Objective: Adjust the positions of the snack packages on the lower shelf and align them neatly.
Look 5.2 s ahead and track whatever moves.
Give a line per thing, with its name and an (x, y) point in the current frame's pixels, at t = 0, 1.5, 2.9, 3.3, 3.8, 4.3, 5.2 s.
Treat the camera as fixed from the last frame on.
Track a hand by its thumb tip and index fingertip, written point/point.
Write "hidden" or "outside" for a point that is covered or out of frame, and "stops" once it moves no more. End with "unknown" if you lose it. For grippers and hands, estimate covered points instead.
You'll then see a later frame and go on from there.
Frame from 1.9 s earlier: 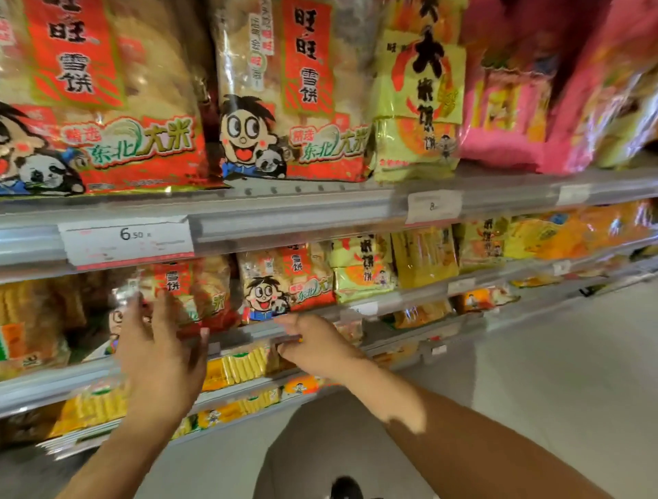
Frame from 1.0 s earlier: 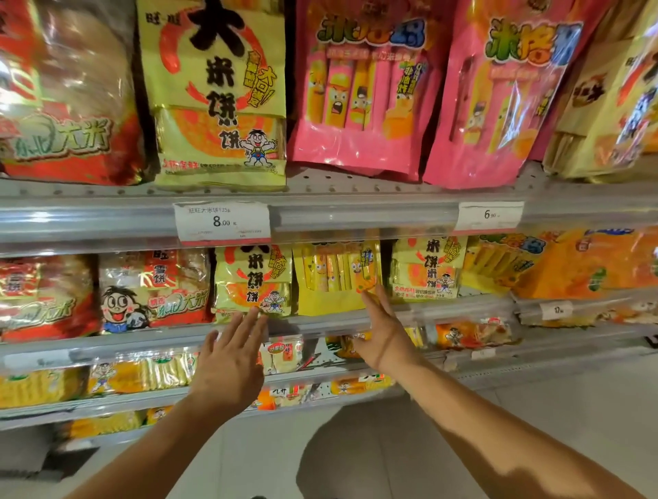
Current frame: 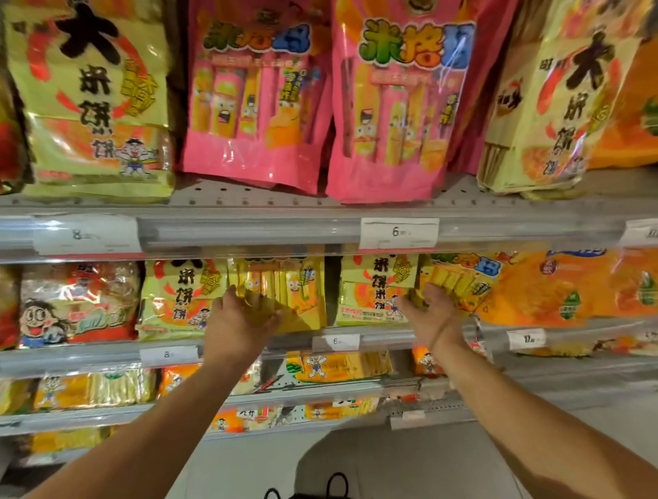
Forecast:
yellow corn stick bag: (280, 290) (142, 314) (373, 284) (365, 286) stops
pale green rice cracker pack: (376, 288) (297, 286) (278, 299) stops
pale green rice cracker pack: (555, 103) (555, 103) (555, 103) (555, 103) (555, 103) (555, 103) (559, 90)
left hand: (282, 313)/(236, 293) (154, 367)/(117, 364) (347, 288)/(340, 281) (348, 292)/(339, 283) (353, 310)/(354, 298) (317, 270)/(323, 200) (416, 206)/(417, 140)
right hand: (395, 297)/(418, 288) (306, 298)/(326, 298) (397, 291)/(417, 288) (388, 291)/(408, 285) (422, 293)/(425, 263) (451, 215)/(448, 168) (568, 123)/(593, 104)

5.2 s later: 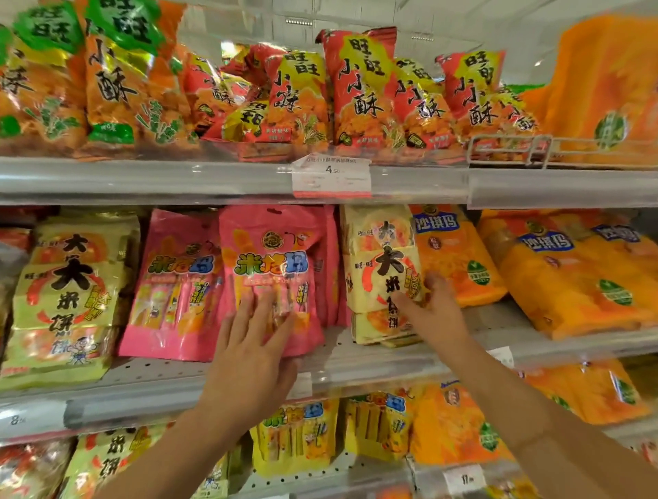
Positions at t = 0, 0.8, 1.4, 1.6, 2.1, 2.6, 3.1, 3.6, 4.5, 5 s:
pale green rice cracker pack: (383, 274) (400, 276) (300, 347) (196, 376) (57, 373) (56, 374) (48, 387) outside (232, 362) (233, 362)
pink corn stick bag: (175, 286) (175, 286) (175, 286) (175, 286) (175, 286) (177, 282) (163, 288) (147, 296) (412, 270) (371, 270)
left hand: (294, 365)/(289, 316) (287, 366)/(286, 318) (180, 421)/(188, 340) (54, 466)/(69, 377) outside outside outside outside (224, 415)/(191, 369) (236, 410)/(202, 368)
right hand: (392, 294)/(409, 279) (415, 290)/(421, 285) (288, 398)/(312, 388) (150, 441)/(180, 424) (84, 350)/(123, 339) (171, 322)/(213, 328) (168, 337)/(200, 311) (155, 349)/(180, 327) (416, 318)/(437, 309) (390, 315)/(408, 311)

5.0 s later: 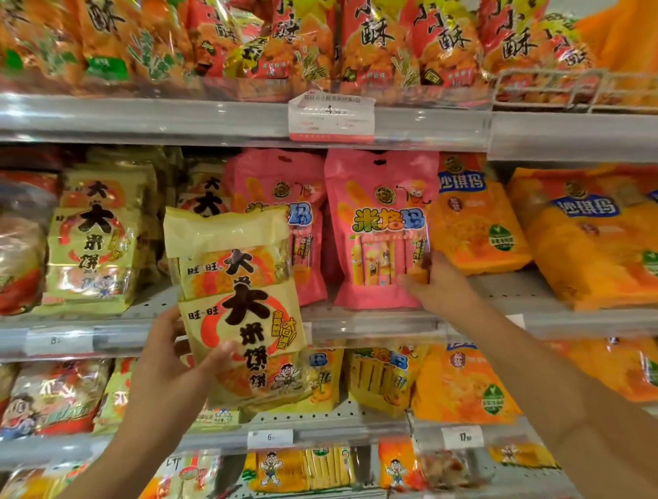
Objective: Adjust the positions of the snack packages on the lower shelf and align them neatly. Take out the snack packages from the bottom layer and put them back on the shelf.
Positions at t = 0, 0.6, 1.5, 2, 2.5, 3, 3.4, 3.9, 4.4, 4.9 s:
pale green rice cracker pack: (239, 307) (247, 311) (183, 292) (189, 229) (188, 231) (188, 245) (188, 245) hidden hidden hidden
red-orange snow cracker bag: (185, 476) (185, 476) (185, 476) (185, 476) (185, 476) (185, 476) (185, 476) (185, 476) (185, 476) (185, 459)
left hand: (234, 346)/(206, 308) (240, 346)/(212, 312) (131, 329)/(110, 273) (126, 289)/(135, 244) (138, 308)/(162, 284) (124, 326)/(137, 293) (120, 333)/(134, 303) outside/(83, 498) outside outside/(134, 470)
right hand: (397, 274)/(417, 271) (392, 293)/(420, 263) (180, 305)/(219, 259) (201, 220)/(212, 231) (185, 253)/(200, 223) (175, 313)/(182, 284) (181, 333)/(185, 297) outside/(182, 498) (192, 498)/(213, 480) (198, 465)/(230, 454)

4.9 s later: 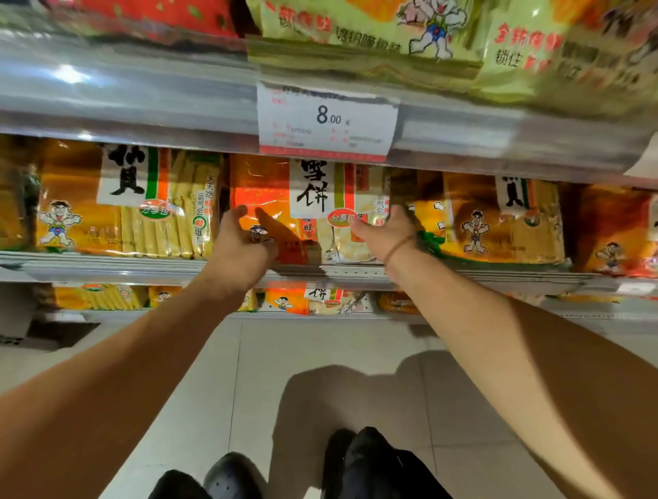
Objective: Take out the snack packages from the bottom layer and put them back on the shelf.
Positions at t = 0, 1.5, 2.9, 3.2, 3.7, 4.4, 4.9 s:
red-orange snow cracker bag: (311, 209) hidden outside outside outside outside outside
left hand: (270, 248)/(252, 209) outside outside outside outside outside outside

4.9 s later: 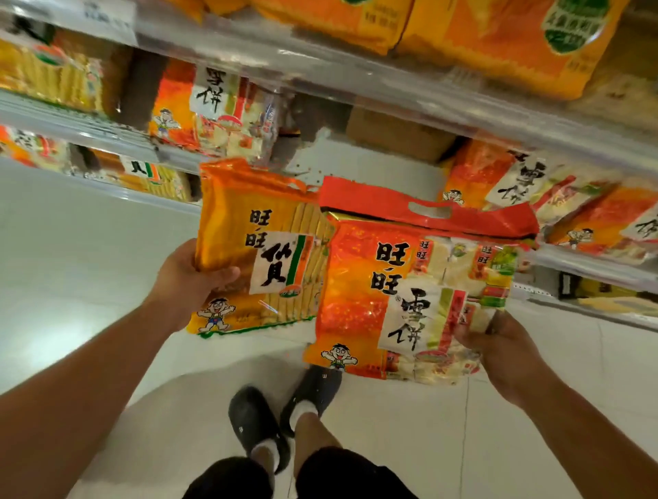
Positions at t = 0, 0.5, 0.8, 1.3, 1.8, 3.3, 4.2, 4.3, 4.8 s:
red-orange snow cracker bag: (416, 283) (398, 168) (382, 130) (375, 136) (374, 149) stops
orange-yellow senbei bag: (262, 250) (227, 301) (258, 278) (282, 269) (253, 268) outside outside outside outside
left hand: (242, 275)/(225, 249) (202, 330)/(184, 312) (242, 311)/(222, 291) (264, 301)/(248, 286) (230, 303)/(212, 284) outside outside outside outside
right hand: (454, 337)/(452, 311) (422, 193)/(425, 183) (428, 142)/(438, 138) (400, 156)/(410, 148) (357, 244)/(376, 225) outside outside outside outside

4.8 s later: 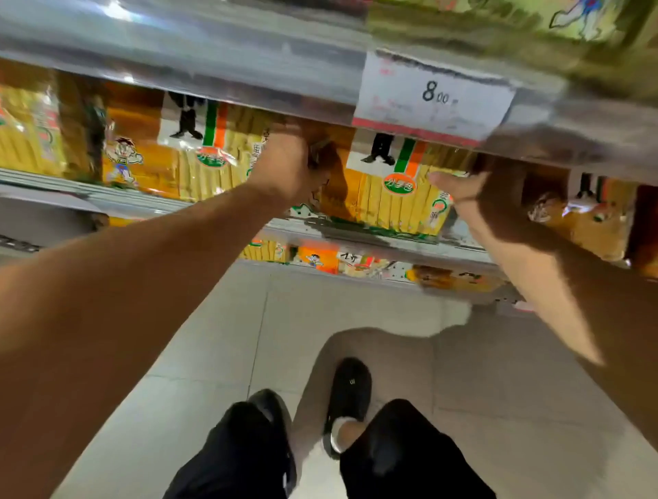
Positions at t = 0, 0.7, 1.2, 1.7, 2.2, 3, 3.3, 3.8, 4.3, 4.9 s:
orange-yellow senbei bag: (382, 180) (375, 168) (362, 170) (362, 170) (362, 170) (362, 170) (362, 170) (362, 170) (362, 170) hidden
red-orange snow cracker bag: (339, 260) (339, 260) (339, 260) (339, 260) (347, 251) (349, 390) outside hidden hidden outside
left hand: (323, 170)/(327, 151) (316, 206)/(296, 139) (295, 326)/(304, 310) (293, 323)/(298, 316) (306, 312)/(311, 307) (311, 418)/(287, 384) outside outside outside outside
right hand: (419, 176)/(443, 182) (410, 210)/(440, 190) (385, 306)/(385, 275) (368, 282)/(383, 276) (373, 253)/(390, 248) (389, 409)/(386, 405) outside outside unknown

